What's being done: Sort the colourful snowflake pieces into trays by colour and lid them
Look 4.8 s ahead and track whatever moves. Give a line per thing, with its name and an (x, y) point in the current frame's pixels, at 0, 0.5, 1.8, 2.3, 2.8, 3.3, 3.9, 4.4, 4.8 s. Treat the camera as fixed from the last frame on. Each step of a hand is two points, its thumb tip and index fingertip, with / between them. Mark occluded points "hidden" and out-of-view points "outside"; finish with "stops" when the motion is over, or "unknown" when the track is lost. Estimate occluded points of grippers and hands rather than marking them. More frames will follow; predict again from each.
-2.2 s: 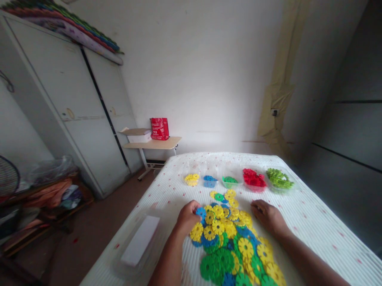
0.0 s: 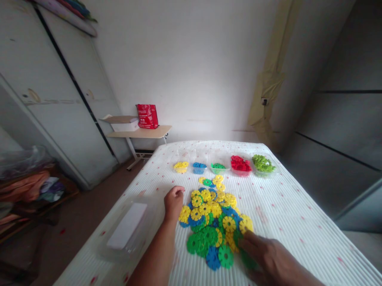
green snowflake piece: (247, 256) (247, 259) (220, 166) hidden hidden hidden hidden hidden hidden
left hand: (182, 192)/(185, 190) (182, 192)/(184, 190) (182, 192)/(185, 190) (194, 202)/(193, 188) (197, 211)/(196, 193) (194, 210)/(198, 196) (194, 209)/(198, 197) (195, 208)/(197, 198) (198, 207)/(201, 195)

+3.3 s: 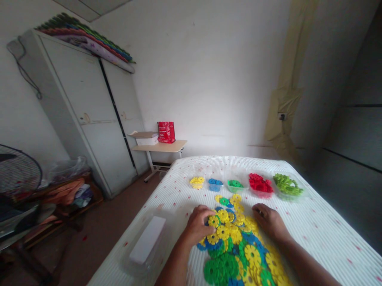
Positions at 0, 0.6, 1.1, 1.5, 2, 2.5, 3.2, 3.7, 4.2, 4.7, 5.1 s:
yellow snowflake piece: (213, 222) (211, 220) (210, 221) (213, 220) (213, 218) (213, 215) (217, 214) (213, 205) (200, 177) hidden hidden
left hand: (212, 231)/(215, 215) (212, 230)/(215, 216) (213, 228)/(214, 218) (216, 228)/(219, 215) (222, 240)/(229, 226) (214, 223)/(217, 209) (217, 220)/(220, 205) (212, 208)/(214, 197) (202, 176)/(201, 168) (195, 204)/(198, 201) (195, 205)/(198, 203)

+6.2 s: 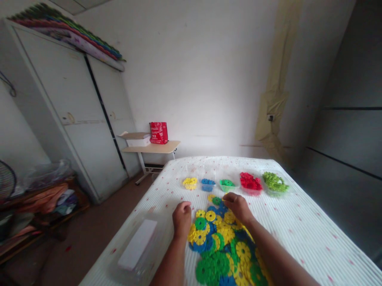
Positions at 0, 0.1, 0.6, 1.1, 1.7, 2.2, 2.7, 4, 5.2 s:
blue snowflake piece: hidden hidden (219, 212) (219, 212) (220, 212) (221, 205) (209, 183) hidden hidden
left hand: (188, 207)/(191, 204) (188, 207)/(191, 204) (188, 207)/(191, 204) (188, 207)/(191, 204) (188, 207)/(191, 204) (188, 207)/(191, 205) (187, 207)/(191, 204) (209, 216)/(210, 210) (199, 198)/(199, 195)
right hand: (226, 202)/(223, 201) (226, 204)/(222, 204) (220, 216)/(220, 208) (221, 217)/(220, 209) (222, 217)/(220, 208) (221, 209)/(219, 202) (214, 182)/(214, 177) (248, 209)/(245, 212) (248, 209)/(245, 212)

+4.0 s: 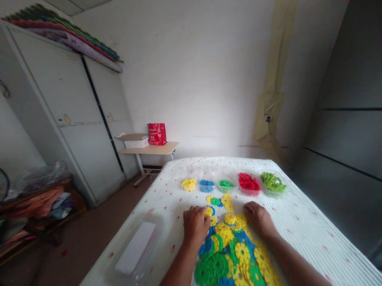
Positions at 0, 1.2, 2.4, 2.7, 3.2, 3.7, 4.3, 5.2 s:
blue snowflake piece: hidden (211, 213) (211, 213) (211, 213) (211, 213) (210, 211) (209, 210) (208, 179)
left hand: (208, 217)/(208, 211) (198, 199)/(197, 196) (185, 203)/(188, 200) stops
right hand: (247, 209)/(243, 212) (247, 209)/(243, 212) (232, 205)/(226, 199) (222, 206)/(216, 196) (216, 210)/(213, 200) (213, 216)/(211, 211) (211, 211)/(212, 208) (209, 176)/(210, 167)

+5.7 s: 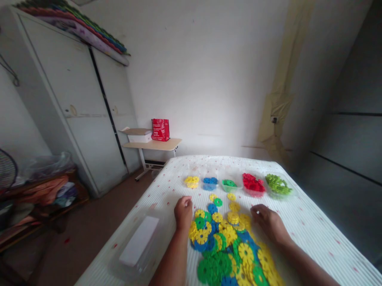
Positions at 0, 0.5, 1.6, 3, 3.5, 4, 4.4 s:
pile of mixed snowflake pieces: (228, 245) (228, 244) (235, 235) (231, 235) (231, 239) stops
left hand: (189, 201)/(192, 198) (211, 238)/(202, 209) (234, 227)/(234, 210) (195, 203)/(194, 200) (194, 204)/(194, 200) (198, 207)/(197, 203) (197, 206)/(196, 203)
right hand: (253, 210)/(250, 213) outside/(254, 251) (260, 223)/(255, 216) (233, 217)/(232, 215) (232, 217)/(232, 213) (244, 207)/(241, 208) (228, 205)/(224, 200)

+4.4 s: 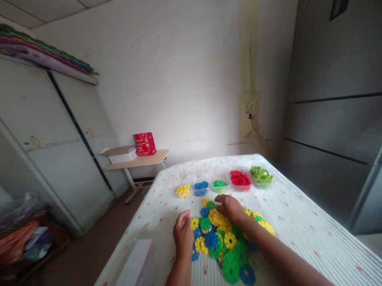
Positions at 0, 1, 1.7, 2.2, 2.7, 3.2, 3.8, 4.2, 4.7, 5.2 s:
green snowflake piece: (205, 224) (203, 223) (207, 213) (217, 178) hidden hidden hidden hidden hidden hidden
left hand: (190, 216)/(189, 212) (188, 215)/(188, 212) (188, 215)/(188, 212) (188, 220)/(190, 213) (194, 225)/(196, 219) (191, 228)/(195, 218) (193, 234)/(196, 223) (200, 227)/(199, 216) stops
right hand: (219, 206)/(215, 202) (205, 231)/(202, 222) (211, 214)/(205, 212) (215, 179)/(215, 174) (251, 198)/(250, 199) (259, 200)/(257, 201) (258, 201)/(256, 203) stops

